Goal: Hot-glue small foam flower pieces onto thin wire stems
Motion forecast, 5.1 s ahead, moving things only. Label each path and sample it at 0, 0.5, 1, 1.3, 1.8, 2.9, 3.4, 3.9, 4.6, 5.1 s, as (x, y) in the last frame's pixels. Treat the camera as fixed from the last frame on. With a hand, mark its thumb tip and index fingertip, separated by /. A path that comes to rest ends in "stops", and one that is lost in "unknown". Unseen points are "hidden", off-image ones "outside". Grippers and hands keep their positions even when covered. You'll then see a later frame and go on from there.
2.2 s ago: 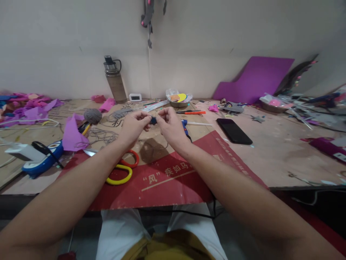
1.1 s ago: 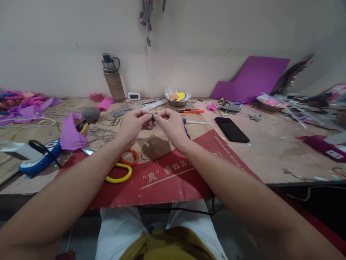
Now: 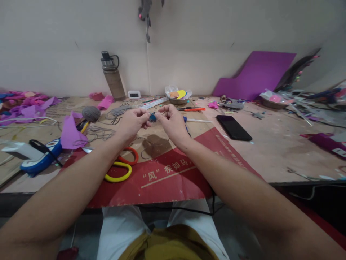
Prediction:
small blue foam flower on a thin gray strand: (152, 118) (154, 118) (152, 115) (148, 114) (123, 104) (127, 103) (139, 106) stops
blue hot glue gun: (185, 122) (185, 122) (185, 122) (185, 122) hidden hidden (178, 107) (167, 105) (165, 107) (165, 107)
left hand: (152, 113)/(151, 117) (154, 113)/(153, 117) (153, 113)/(151, 115) (150, 110)/(148, 113) (122, 100)/(120, 102) (125, 100)/(125, 101) (137, 104)/(137, 105) (138, 105)/(136, 105) (140, 106)/(138, 106) (140, 106)/(138, 107)
right hand: (156, 114)/(159, 112) (156, 114)/(158, 117) (155, 116)/(157, 116) (155, 115)/(159, 121) (156, 110)/(157, 117) unknown

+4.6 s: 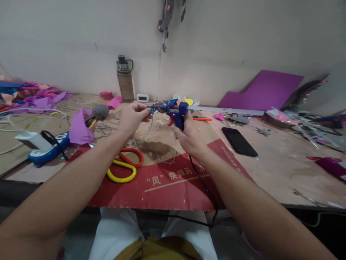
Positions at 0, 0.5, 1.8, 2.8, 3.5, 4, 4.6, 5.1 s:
small blue foam flower on a thin gray strand: (152, 110) (153, 110) (151, 110) (155, 113) (157, 113) (158, 114) (159, 117) (159, 119)
blue hot glue gun: (176, 113) (176, 113) (182, 111) (193, 130) stops
left hand: (151, 109)/(149, 109) (152, 109)/(149, 110) (150, 109)/(147, 109) (153, 113)/(153, 113) (155, 112)/(154, 112) (159, 113)/(157, 111) (160, 115)/(159, 116) (160, 117)/(160, 118)
right hand: (172, 126)/(172, 112) (172, 125)/(172, 114) (175, 124)/(177, 114) (151, 122)/(161, 115) (155, 117)/(162, 113) (161, 113)/(163, 117) (161, 114)/(163, 118) (162, 114)/(164, 114)

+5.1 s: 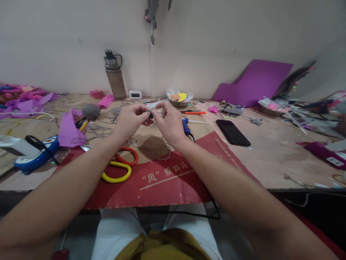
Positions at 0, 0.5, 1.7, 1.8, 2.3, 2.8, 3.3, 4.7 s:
right hand: (153, 111)/(156, 110) (153, 112)/(154, 115) (153, 113)/(156, 118) (153, 113)/(157, 117) (156, 114)/(156, 117) (156, 117)/(157, 119) stops

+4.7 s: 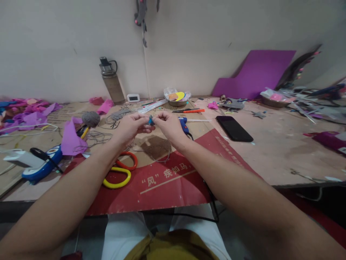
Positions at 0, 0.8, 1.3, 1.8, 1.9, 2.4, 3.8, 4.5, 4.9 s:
small blue foam flower on a thin gray strand: (151, 121) (135, 110) (130, 107) (134, 110) (133, 110) (134, 110) (137, 109) stops
blue hot glue gun: (184, 126) (184, 126) (184, 126) (176, 116) (175, 112) (164, 104) (160, 109) stops
left hand: (152, 119)/(150, 120) (131, 109)/(132, 109) (128, 106)/(127, 107) (131, 108)/(130, 110) (131, 109)/(130, 110) (132, 109)/(131, 110) (136, 109)/(135, 110) stops
right hand: (154, 119)/(155, 121) (136, 151)/(140, 152) (171, 111)/(172, 114) (178, 122)/(180, 124) (177, 120)/(178, 120) (162, 118)/(160, 113) (159, 121)/(158, 116) (158, 121)/(157, 114) (157, 122)/(156, 114)

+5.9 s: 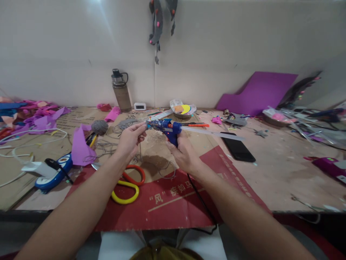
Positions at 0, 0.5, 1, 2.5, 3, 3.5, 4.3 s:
small blue foam flower on a thin gray strand: (149, 125) (147, 125) (148, 124) (157, 132) (157, 132) stops
blue hot glue gun: (171, 130) (174, 129) (182, 131) (193, 139) stops
left hand: (148, 125)/(146, 124) (146, 124)/(144, 124) (146, 125)/(145, 124) (157, 131)/(157, 131) (156, 132)/(155, 133) stops
right hand: (169, 141)/(167, 135) (169, 139)/(170, 137) (182, 139)/(185, 140) (162, 127)/(162, 129) (160, 128)/(162, 130) (161, 128)/(162, 131) (159, 131)/(160, 133)

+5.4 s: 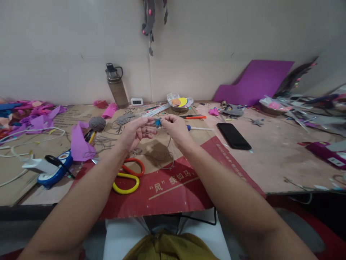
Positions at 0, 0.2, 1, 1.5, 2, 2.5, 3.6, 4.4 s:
small blue foam flower on a thin gray strand: (158, 123) (161, 120) (159, 121) (156, 118) (158, 125) (158, 124) (151, 129) (156, 128)
left hand: (149, 122)/(153, 120) (139, 127)/(138, 127) (145, 122)/(144, 123) (136, 122)/(131, 126) (143, 120)/(142, 125) (142, 128)/(144, 130) (150, 127)/(150, 129) (145, 123)/(150, 124)
right hand: (161, 120)/(163, 123) (164, 118)/(168, 122) (163, 119)/(165, 122) (160, 118)/(162, 121) (161, 123)/(165, 127) (161, 122)/(163, 125) (154, 127)/(156, 130) (157, 124)/(160, 127)

